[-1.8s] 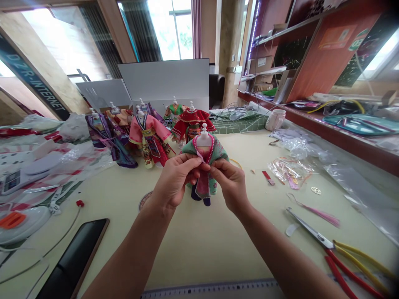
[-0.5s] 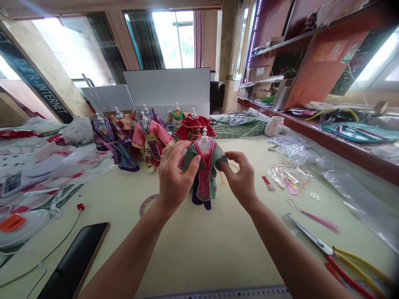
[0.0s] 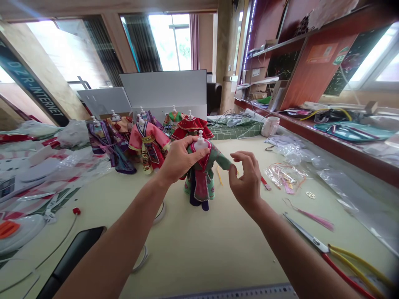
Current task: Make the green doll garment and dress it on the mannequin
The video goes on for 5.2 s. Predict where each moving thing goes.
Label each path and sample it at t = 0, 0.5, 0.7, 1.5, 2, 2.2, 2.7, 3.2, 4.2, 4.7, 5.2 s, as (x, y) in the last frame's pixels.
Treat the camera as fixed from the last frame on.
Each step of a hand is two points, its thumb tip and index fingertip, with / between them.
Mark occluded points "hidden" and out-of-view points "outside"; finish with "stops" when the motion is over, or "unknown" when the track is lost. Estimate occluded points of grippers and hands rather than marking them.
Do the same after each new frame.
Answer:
left hand: (210, 148)/(207, 142) (207, 154)/(202, 136) (200, 154)/(199, 138) (197, 154)/(197, 141) (192, 151)/(196, 147) (196, 158)/(195, 142) (193, 160)/(189, 141) (188, 160)/(187, 158) (195, 164)/(198, 167) (196, 163)/(199, 166) (197, 166)/(198, 170)
right hand: (234, 165)/(229, 158) (217, 162)/(217, 162) (218, 155)/(215, 150) (214, 150)/(210, 147) (211, 150)/(209, 151) (208, 161)/(206, 155) (211, 167)/(207, 161) (214, 159)/(211, 159) (217, 177)/(214, 174) (215, 176)/(212, 177) (208, 168)/(207, 174)

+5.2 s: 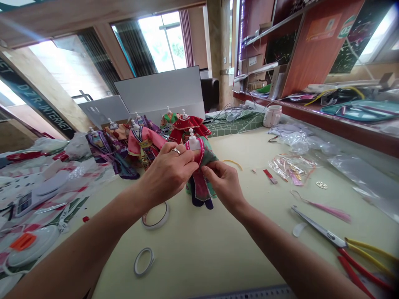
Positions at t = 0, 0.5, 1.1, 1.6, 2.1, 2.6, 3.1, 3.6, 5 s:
left hand: (191, 167)/(194, 170) (195, 168)/(195, 170) (194, 170)/(195, 174) (198, 169)/(197, 172) (199, 170)/(198, 174) (197, 169)/(198, 172) (195, 173)/(201, 163) (189, 170)/(190, 156) (197, 160)/(191, 133)
right hand: (203, 167)/(204, 174) (200, 167)/(206, 176) (202, 169)/(207, 177) (201, 169)/(207, 178) (202, 170)/(206, 177) (202, 168)/(207, 179) (206, 166)/(210, 177) (208, 164)/(212, 174) (213, 166)/(211, 159)

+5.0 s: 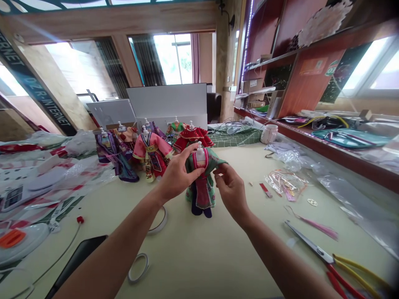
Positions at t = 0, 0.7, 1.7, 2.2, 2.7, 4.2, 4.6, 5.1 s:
left hand: (203, 168)/(200, 144) (203, 168)/(200, 146) (194, 159)/(197, 152) (191, 163)/(198, 156) (189, 165)/(193, 161) (169, 182)/(170, 185) (167, 178)/(166, 182) (170, 174)/(167, 182)
right hand: (217, 176)/(215, 168) (215, 175)/(217, 168) (211, 155)/(205, 150) (212, 161)/(207, 155) (212, 162)/(208, 163) (227, 170)/(223, 175) (224, 168)/(227, 171) (229, 166)/(231, 163)

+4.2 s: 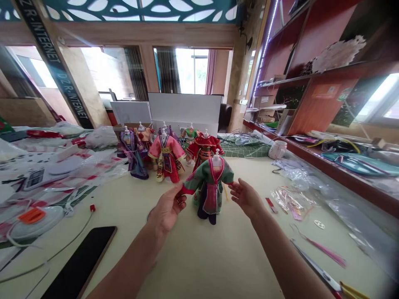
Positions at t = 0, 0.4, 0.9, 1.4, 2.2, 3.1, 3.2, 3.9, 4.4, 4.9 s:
green and pink doll robe on small mannequin: (212, 185) (212, 186) (213, 186) (212, 186) (213, 186) (212, 187) (212, 187) (211, 184) (210, 186) (218, 173)
left hand: (183, 183)/(183, 186) (183, 179)/(181, 183) (187, 176)/(182, 183) (188, 174)/(187, 169) (185, 177)/(177, 161) (175, 175)/(162, 166) (174, 181)/(163, 171) (220, 234)/(224, 220) (221, 257)/(225, 247) (218, 255)/(222, 247)
right hand: (237, 179)/(233, 184) (235, 177)/(237, 180) (240, 176)/(242, 173) (248, 175)/(252, 169) (253, 175)/(260, 164) (252, 176)/(253, 172) (253, 174)/(255, 170) (228, 156)/(224, 153) (213, 154)/(211, 156) (224, 143)/(224, 144)

